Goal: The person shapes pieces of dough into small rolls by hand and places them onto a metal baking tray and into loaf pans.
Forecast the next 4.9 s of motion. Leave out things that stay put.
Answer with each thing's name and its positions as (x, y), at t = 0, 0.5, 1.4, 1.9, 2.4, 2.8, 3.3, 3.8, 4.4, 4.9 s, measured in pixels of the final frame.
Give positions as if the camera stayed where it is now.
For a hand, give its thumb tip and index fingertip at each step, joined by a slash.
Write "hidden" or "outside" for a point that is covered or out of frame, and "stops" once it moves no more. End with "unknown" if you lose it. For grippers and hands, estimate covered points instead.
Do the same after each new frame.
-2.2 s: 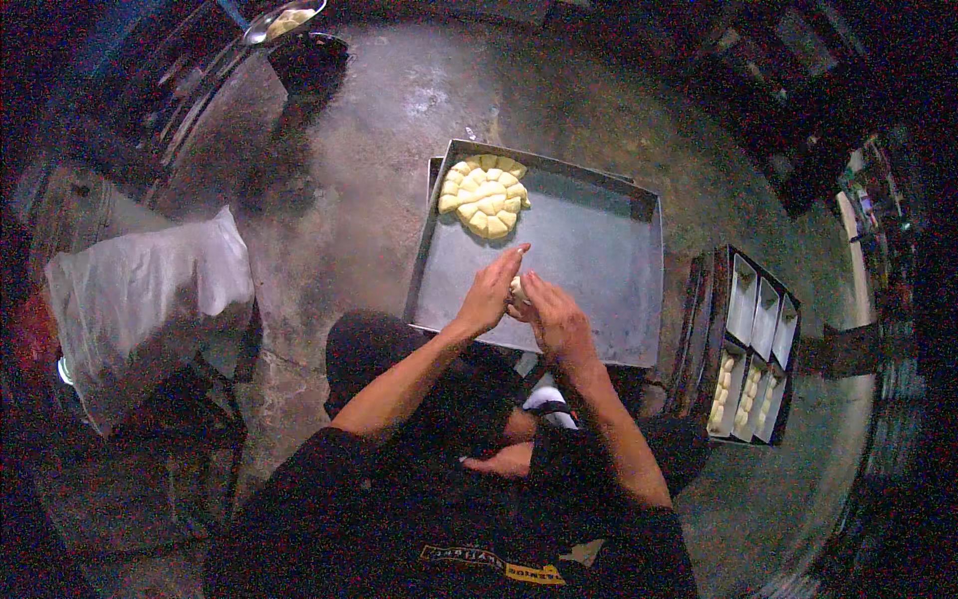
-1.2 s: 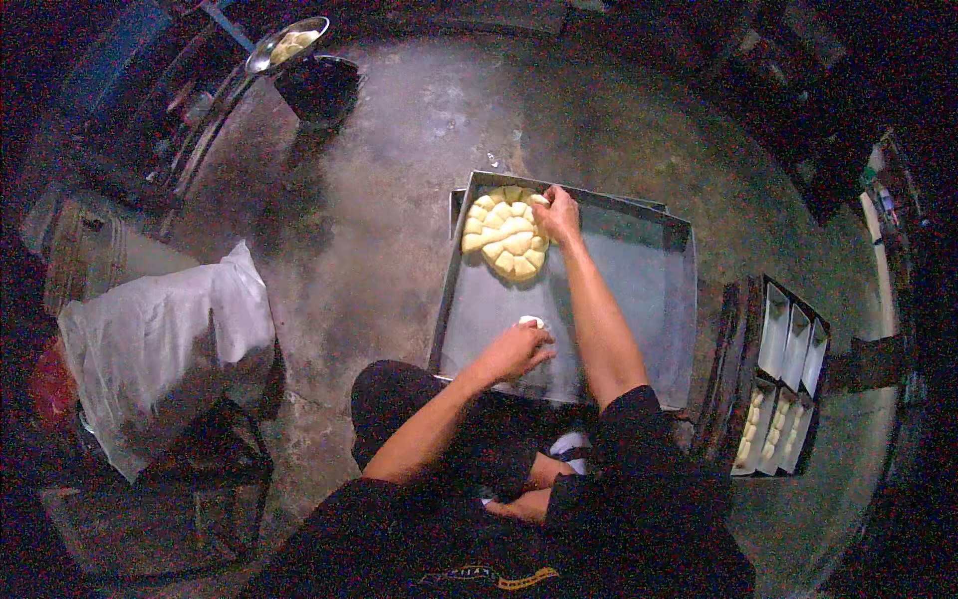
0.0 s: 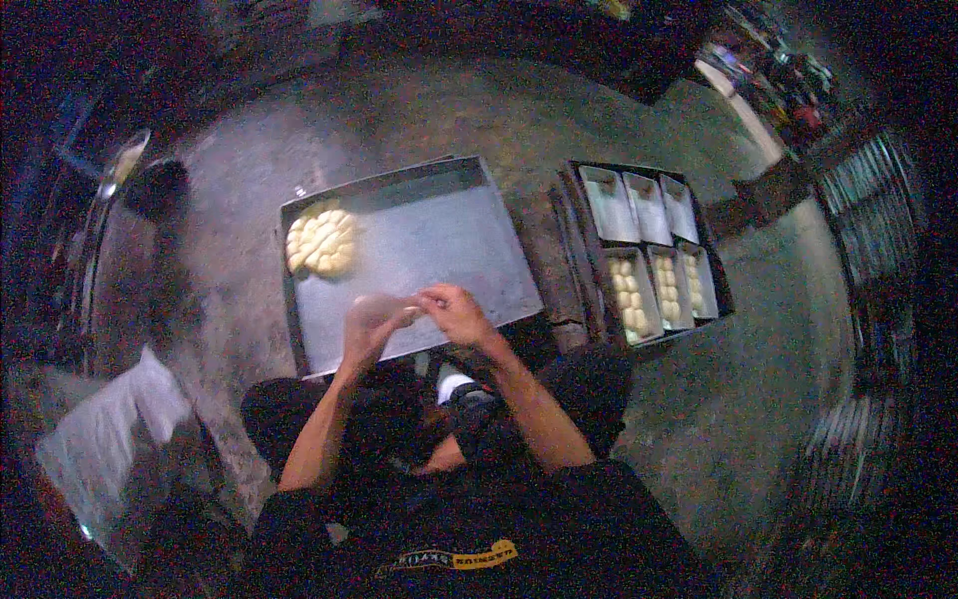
small dough piece: (412, 310) (373, 305) (317, 298) (347, 287) (351, 311) (345, 319) stops
small dough piece: hidden hidden hidden hidden hidden (321, 210) (335, 202) (357, 288) (384, 324) (392, 314)
left hand: (406, 315)/(400, 305) (382, 303)/(400, 302) (338, 283)/(335, 271) (379, 330)/(379, 328) (330, 285)/(328, 279) (319, 279)/(316, 273) (331, 282)/(328, 276) (357, 276)/(389, 284) (395, 315)/(393, 309) (387, 300)/(402, 305)
right hand: (411, 304)/(410, 294) (405, 317)/(408, 304) (352, 295)/(341, 281) (368, 296)/(359, 286) (372, 324)/(353, 300) (345, 240)/(350, 235) (329, 206)/(337, 197) (374, 293)/(369, 271) (399, 325)/(410, 318) (407, 313)/(406, 296)

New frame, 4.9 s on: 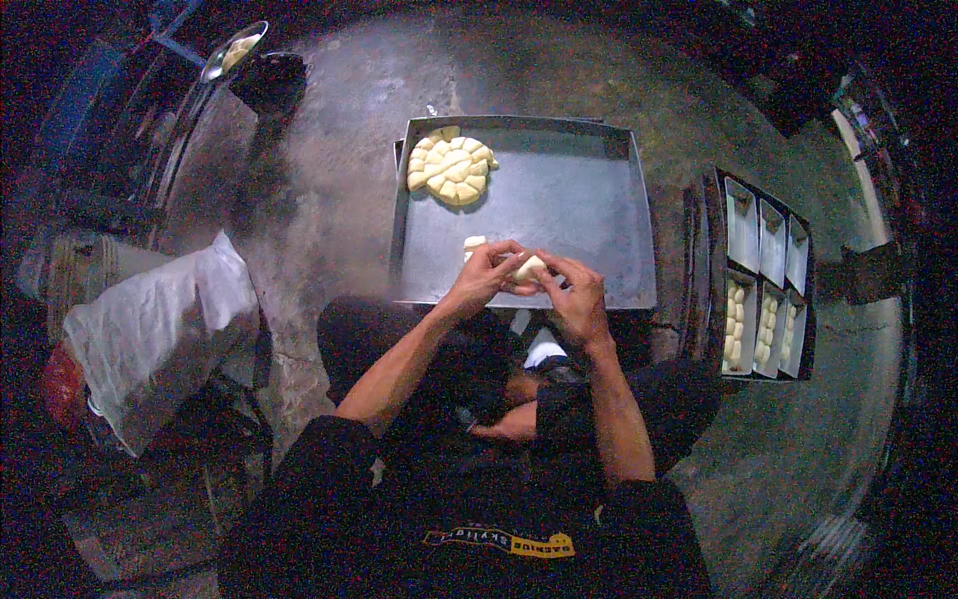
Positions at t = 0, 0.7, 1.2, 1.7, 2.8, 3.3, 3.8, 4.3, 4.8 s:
small dough piece: (528, 270) (518, 276) (512, 251) (495, 259) hidden hidden hidden hidden hidden
small dough piece: hidden hidden hidden hidden (485, 235) (517, 282) (522, 269) (507, 277) (477, 258)
left hand: (522, 252)/(532, 261) (521, 262)/(527, 256) (478, 245)/(485, 213) (485, 265)/(487, 244) (489, 215)/(514, 232) (532, 275)/(527, 267) (517, 255)/(528, 262) (526, 281)/(527, 260) (482, 225)/(489, 220)
right hand: (540, 271)/(542, 254) (525, 272)/(523, 247) (508, 259)/(508, 242) (496, 249)/(497, 234) (509, 239)/(513, 226) (534, 270)/(538, 267) (531, 270)/(535, 260) (526, 270)/(531, 262) (500, 253)/(493, 236)

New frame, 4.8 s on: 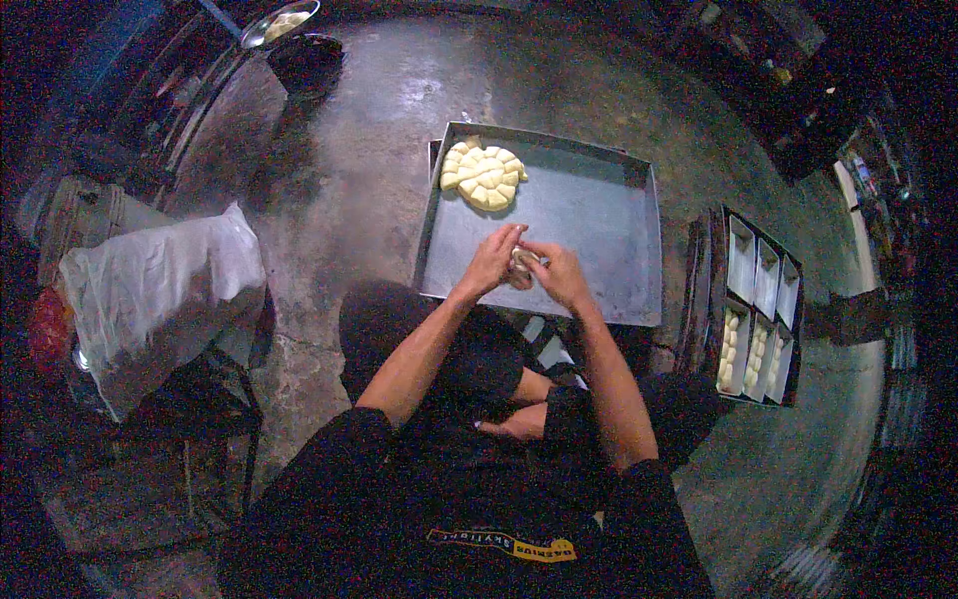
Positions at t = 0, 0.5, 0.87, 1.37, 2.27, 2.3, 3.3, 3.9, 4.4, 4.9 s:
small dough piece: hidden (511, 162) (503, 164) (580, 183) (548, 289) (554, 292) (552, 294) (519, 266) (531, 267) (541, 266)
left hand: (516, 232)/(520, 229) (482, 204)/(493, 211) (506, 216)/(507, 219) (514, 219)/(515, 222) (544, 266)/(544, 265) (546, 268)/(545, 265) (549, 277)/(556, 276) (530, 245)/(537, 244) (493, 207)/(503, 215) (496, 213)/(507, 215)
right hand: (528, 261)/(522, 244) (517, 256)/(520, 247) (510, 171)/(524, 168) (574, 184)/(584, 173) (549, 289)/(556, 281) (552, 286)/(560, 280) (549, 291)/(552, 280) (526, 280)/(522, 253) (538, 279)/(539, 257) (521, 169)/(525, 169)

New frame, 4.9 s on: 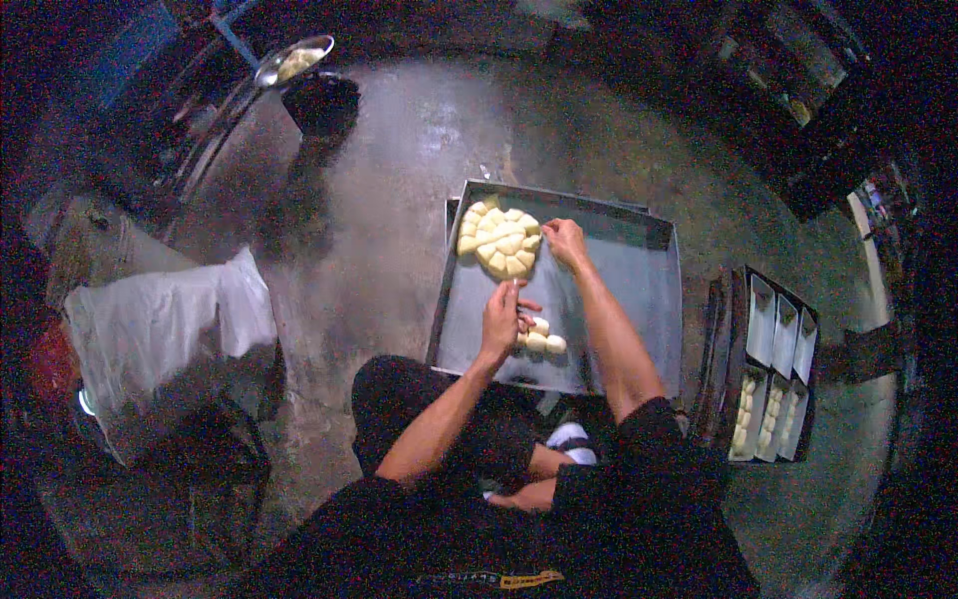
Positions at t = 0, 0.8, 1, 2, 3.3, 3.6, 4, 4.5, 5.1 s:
small dough piece: (533, 226) (561, 277) (553, 305) (567, 345) (547, 339) (578, 321) (565, 331) stops
small dough piece: hidden hidden hidden hidden hidden hidden (523, 225) (543, 228) (575, 328)
left hand: (509, 284)/(520, 284) (531, 298)/(548, 306) (536, 309)/(552, 312) (563, 349)/(559, 339) (548, 319)/(552, 314) (511, 275)/(522, 274) (506, 280)/(510, 274) (513, 283)/(514, 278) (555, 312)/(569, 328)
right hand: (534, 230)/(538, 229) (560, 285)/(561, 269) (552, 319)/(552, 294) (566, 338)/(566, 329) (553, 356)/(549, 333) (574, 320)/(576, 304) (561, 294)/(555, 279) (536, 236)/(533, 226) (578, 334)/(582, 319)

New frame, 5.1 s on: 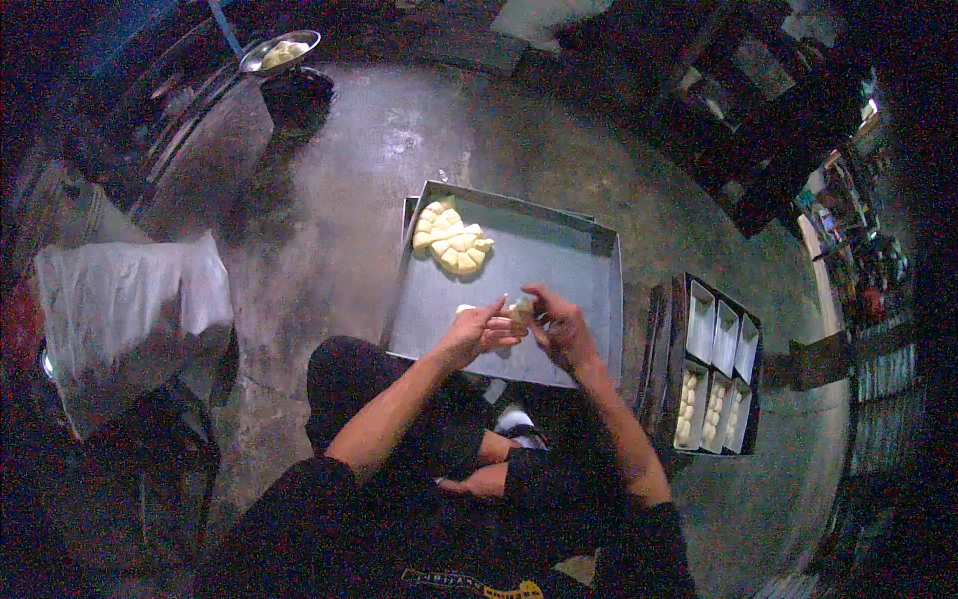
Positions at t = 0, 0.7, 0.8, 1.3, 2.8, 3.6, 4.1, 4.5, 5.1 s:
small dough piece: (519, 307) (521, 333) (524, 338) (522, 355) (514, 339) (514, 339) hidden hidden hidden
small dough piece: hidden hidden hidden hidden (479, 231) (506, 298) (500, 319) (505, 333) (506, 333)
left hand: (503, 300)/(516, 317) (502, 326)/(503, 323) (509, 326)/(512, 328) (513, 359)/(515, 340) (464, 287)/(466, 282) (488, 296)/(507, 306) (495, 311)/(502, 318) (514, 333)/(509, 325) (504, 319)/(514, 325)
right hand: (524, 320)/(528, 307) (525, 336)/(525, 322) (517, 341)/(516, 326) (511, 355)/(510, 332) (463, 229)/(472, 222) (505, 301)/(511, 277) (515, 336)/(518, 323) stops

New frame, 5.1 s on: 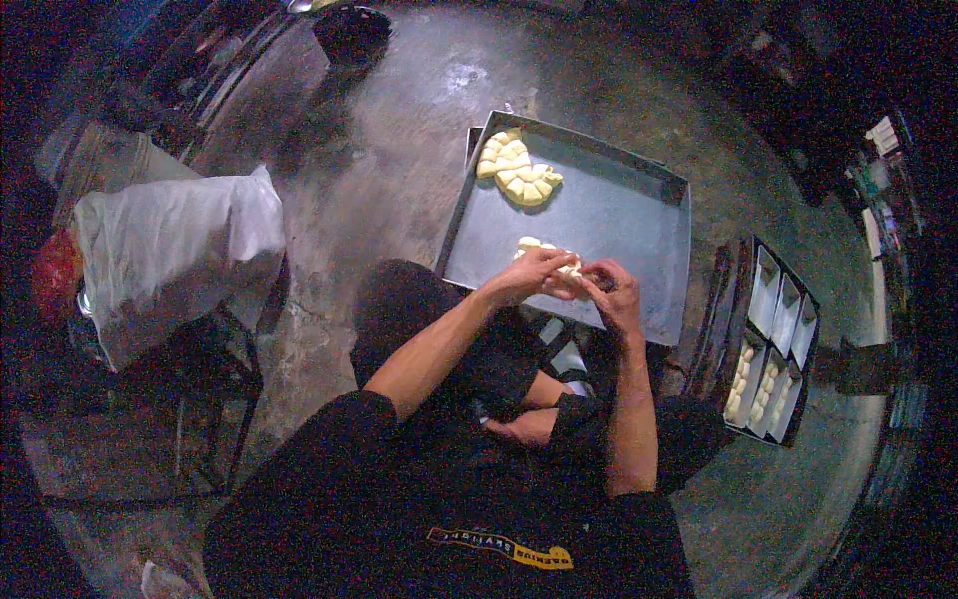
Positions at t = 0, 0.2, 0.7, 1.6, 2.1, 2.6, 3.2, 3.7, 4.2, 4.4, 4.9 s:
small dough piece: (528, 244) (528, 244) (528, 244) (511, 241) (504, 240) (754, 233) (769, 280) stops
small dough piece: hidden hidden hidden hidden (491, 253) (747, 231) (762, 275) stops
small dough piece: hidden hidden hidden hidden hidden (743, 245) (761, 287) stops
small dough piece: (546, 249) (546, 249) hidden hidden hidden (750, 249) (767, 292) stops
small dough piece: hidden hidden hidden hidden hidden (740, 259) (758, 300) stops
small dough piece: hidden hidden hidden hidden hidden (745, 262) (764, 304) stops
small dough piece: hidden hidden hidden hidden hidden (731, 276) (755, 313) stops
small dough piece: (572, 273) (575, 277) (547, 269) (553, 272) (657, 274) (735, 278) (762, 317) stops
left hand: (571, 256)/(581, 264) (580, 290)/(586, 275) (560, 254)/(569, 255) (537, 213)/(544, 213) (495, 203)/(506, 200) (487, 204)/(496, 203) (418, 189)/(419, 168) (308, 503)/(313, 442) (290, 355)/(309, 288) (325, 241)/(350, 182) (542, 155)/(538, 136)
right hand: (582, 276)/(586, 268) (579, 284)/(582, 279) (568, 281)/(564, 262) (550, 273)/(552, 240) (519, 257)/(512, 239) (731, 227)/(732, 223) (809, 295)/(816, 290) (667, 344)/(670, 311) (574, 280)/(576, 255) (608, 190)/(610, 169) (550, 181)/(554, 166)

